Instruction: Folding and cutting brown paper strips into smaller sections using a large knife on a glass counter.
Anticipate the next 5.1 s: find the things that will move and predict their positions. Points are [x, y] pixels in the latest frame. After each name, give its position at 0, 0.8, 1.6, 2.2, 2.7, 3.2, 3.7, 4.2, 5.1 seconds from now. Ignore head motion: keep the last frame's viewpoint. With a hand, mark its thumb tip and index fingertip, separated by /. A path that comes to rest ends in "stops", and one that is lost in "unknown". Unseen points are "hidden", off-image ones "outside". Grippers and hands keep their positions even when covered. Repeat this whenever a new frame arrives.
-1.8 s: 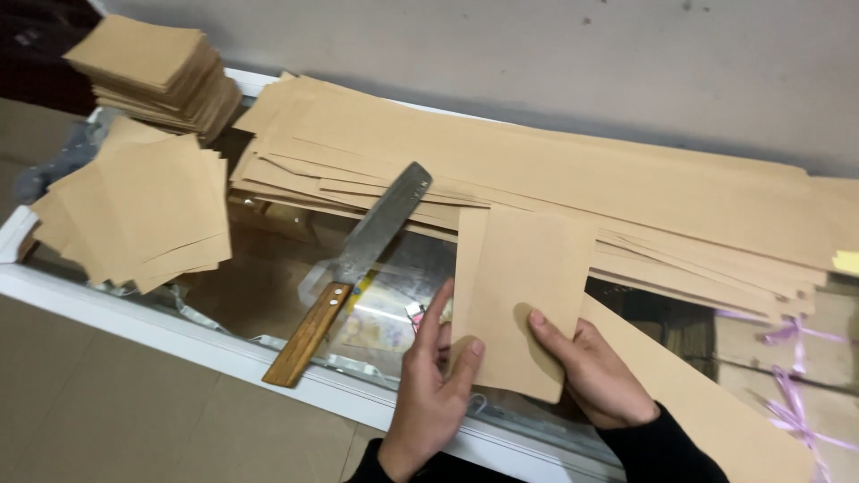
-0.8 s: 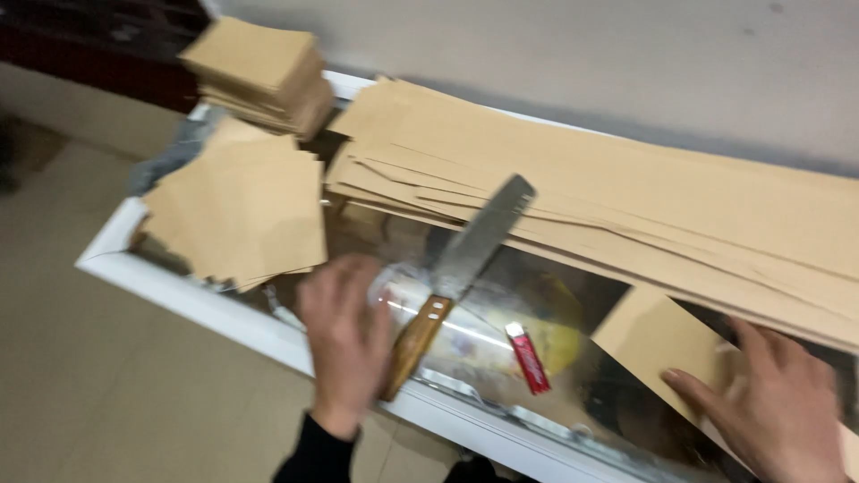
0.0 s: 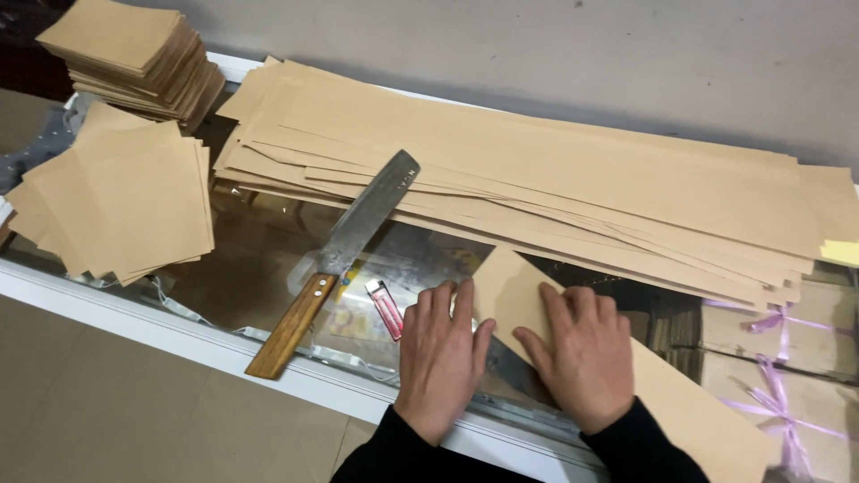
short brown paper strip: [628, 376] [554, 319] [545, 312] [550, 323] stops
left hand: [492, 320]/[471, 283] [445, 293]/[449, 297] [543, 362]/[561, 322] [599, 405]/[586, 342] [494, 344]/[494, 290] [497, 346]/[497, 293] [500, 348]/[498, 295] stops
right hand: [515, 331]/[548, 287] [555, 335]/[589, 269] [603, 348]/[607, 363] [598, 347]/[603, 366] [601, 349]/[608, 365] [601, 347]/[609, 364] [600, 342]/[608, 353] [601, 359]/[611, 359] [602, 357]/[611, 355]

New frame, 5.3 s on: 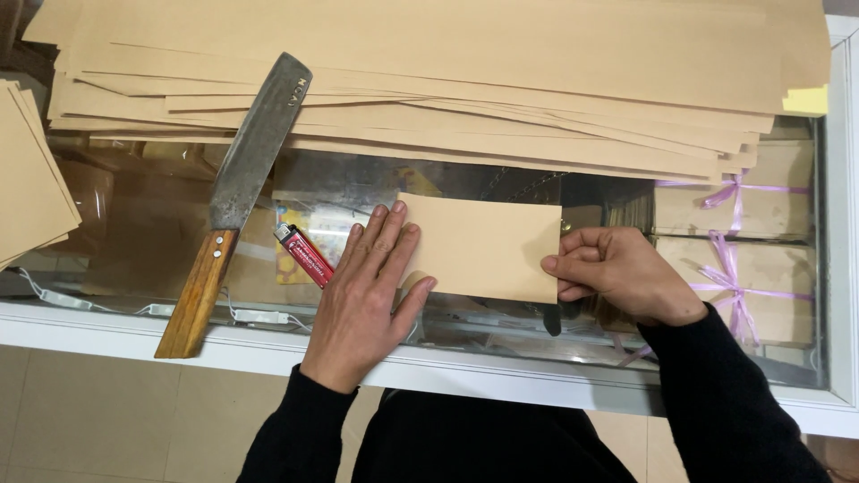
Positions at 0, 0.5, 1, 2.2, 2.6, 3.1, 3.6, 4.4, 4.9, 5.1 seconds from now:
short brown paper strip: [476, 248] [476, 249] [477, 249] [494, 250] stops
red lighter: [305, 254] [305, 254] [305, 254] [305, 254] [305, 254] [347, 245] [402, 226] [402, 232] [400, 299] [374, 288]
left hand: [432, 282]/[416, 223] [431, 282]/[416, 223] [431, 282]/[416, 223] [465, 304]/[447, 226] [405, 273]/[379, 232] [350, 256]/[341, 233] [404, 240]/[403, 229] [406, 242]/[403, 237] [398, 305]/[405, 287] [382, 307]/[379, 267]
right hand: [546, 264]/[558, 258] [541, 264]/[556, 261] [540, 263]/[558, 268] [521, 247]/[529, 222] [438, 289]/[436, 239] [426, 313]/[425, 252] [423, 311]/[422, 248] [421, 312]/[428, 245] [427, 310]/[428, 246] [461, 280]/[465, 219]

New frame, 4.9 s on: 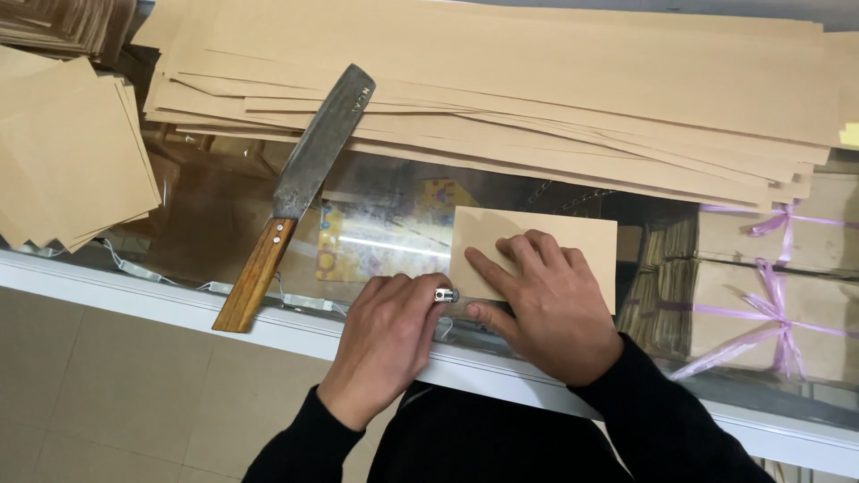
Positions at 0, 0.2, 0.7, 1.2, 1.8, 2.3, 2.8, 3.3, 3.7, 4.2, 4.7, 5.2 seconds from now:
short brown paper strip: [534, 258] [532, 256] [528, 272] [505, 252] [525, 264] [571, 241] [614, 224] [615, 228] [604, 235] [549, 262] [601, 259] [553, 277]
large knife with wooden handle: [294, 197] [294, 197] [294, 197] [294, 197] [294, 197] [286, 201] [375, 246] [374, 248] [379, 248] [457, 233] [405, 248] [463, 247]
red lighter: [443, 295] [420, 283] [400, 269] [396, 290] stops
left hand: [438, 303]/[446, 286] [423, 303]/[422, 266] [405, 281]/[381, 238] [402, 248]/[442, 226] [384, 235]/[371, 209] [289, 242]/[256, 209] [370, 283]/[342, 243] [369, 284]/[341, 246] [374, 283]/[349, 249] [451, 265]/[426, 221] [398, 288]/[373, 242] [453, 282]/[429, 233]
right hand: [465, 311]/[469, 251] [499, 285]/[507, 227] [564, 271]/[580, 250] [553, 260]/[556, 251] [540, 280]/[532, 288] [586, 245]/[564, 258] [629, 234]/[606, 244] [627, 237]/[607, 249] [616, 245]/[598, 254] [562, 275]/[557, 286] [611, 273]/[610, 297] [569, 291]/[558, 299]

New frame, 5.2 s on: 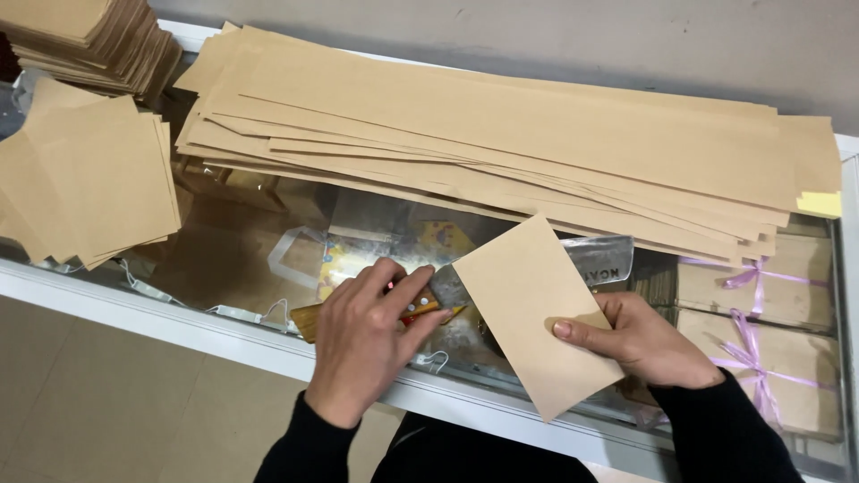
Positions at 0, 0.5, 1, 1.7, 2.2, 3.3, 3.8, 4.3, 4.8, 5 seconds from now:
short brown paper strip: [541, 317] [572, 313] [569, 317] [550, 327] [549, 335] [550, 354] [549, 305] [516, 267] [315, 215] [157, 193]
large knife with wooden handle: [459, 283] [420, 292] [421, 288] [449, 287] [450, 293] [423, 295] [296, 237] stops
left hand: [449, 315]/[429, 269] [410, 326]/[391, 287] [408, 323]/[393, 276] [438, 322]/[421, 275] [438, 327]/[422, 280] [407, 329]/[395, 282] [299, 273]/[268, 254] [349, 266]/[322, 232] [248, 265]/[196, 220] [88, 248]/[26, 215]
right hand: [556, 329]/[546, 338] [583, 325]/[590, 346] [584, 329]/[582, 346] [567, 339]/[570, 349] [566, 346]/[561, 354] [567, 364]/[569, 376] [561, 312]/[552, 339] [524, 278]/[499, 285] [448, 285]/[424, 280] [454, 267]/[432, 267]

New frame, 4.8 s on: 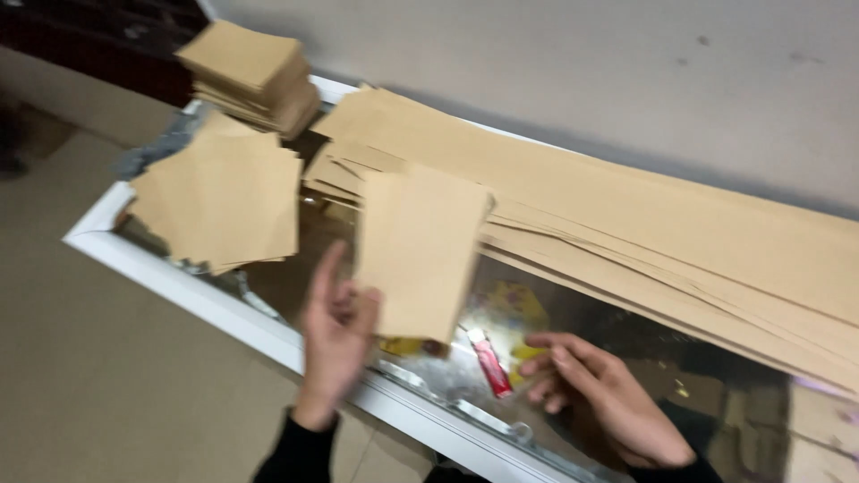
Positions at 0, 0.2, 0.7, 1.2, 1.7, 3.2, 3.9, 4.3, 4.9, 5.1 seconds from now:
short brown paper strip: [419, 255] [288, 209] [266, 199] stops
long brown paper strip: [617, 215] [617, 215] [617, 215] [630, 223] [631, 227] [541, 318] [572, 365] stops
large knife with wooden handle: [411, 273] [411, 273] [411, 273] [398, 279] [384, 282] stops
left hand: [375, 294]/[339, 244] [243, 250]/[204, 214] [285, 249]/[280, 227] [380, 321]/[377, 281] [438, 326]/[435, 289] [539, 357]/[558, 340] [656, 418]/[666, 358] [667, 420]/[674, 365] [674, 425]/[681, 369] [671, 424]/[680, 369]
right hand: [555, 354]/[524, 342] [557, 336]/[529, 330] [567, 303]/[551, 292] [579, 231]/[591, 206] [586, 232]/[589, 230] [797, 434]/[787, 448] [787, 437]/[781, 463] [769, 441]/[801, 482] [781, 446]/outside [782, 447]/outside

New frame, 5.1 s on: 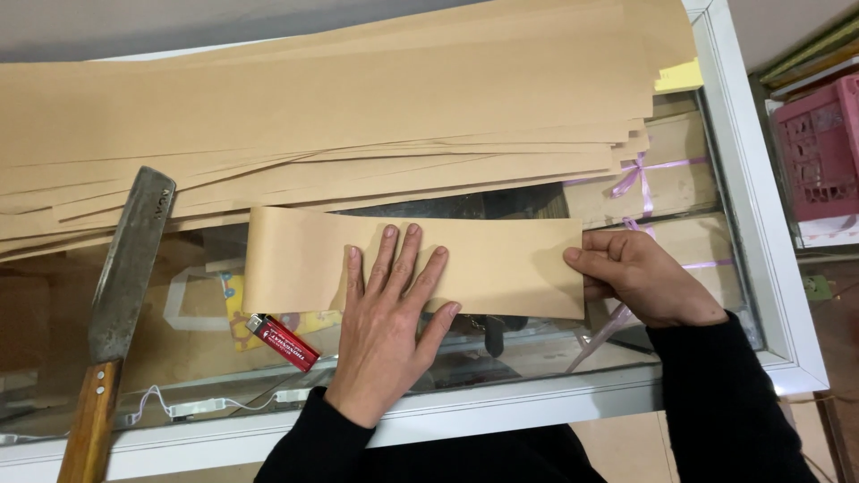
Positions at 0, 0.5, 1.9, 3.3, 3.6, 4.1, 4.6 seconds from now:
long brown paper strip: [416, 266] [417, 264] [414, 264] [482, 284] [501, 285] [501, 281] [505, 278]
red lighter: [282, 341] [282, 341] [282, 341] [282, 341] [282, 341] [275, 328] [307, 291]
left hand: [457, 305]/[444, 246] [459, 305]/[446, 246] [454, 305]/[443, 249] [368, 338]/[358, 278] [368, 340]/[351, 276] [289, 331]/[241, 289] [316, 305]/[318, 285]
right hand: [563, 254]/[592, 277] [565, 253]/[585, 279] [562, 255]/[588, 278] [608, 219]/[625, 197] [380, 315]/[362, 274] [370, 330]/[360, 291] [371, 345]/[354, 300]

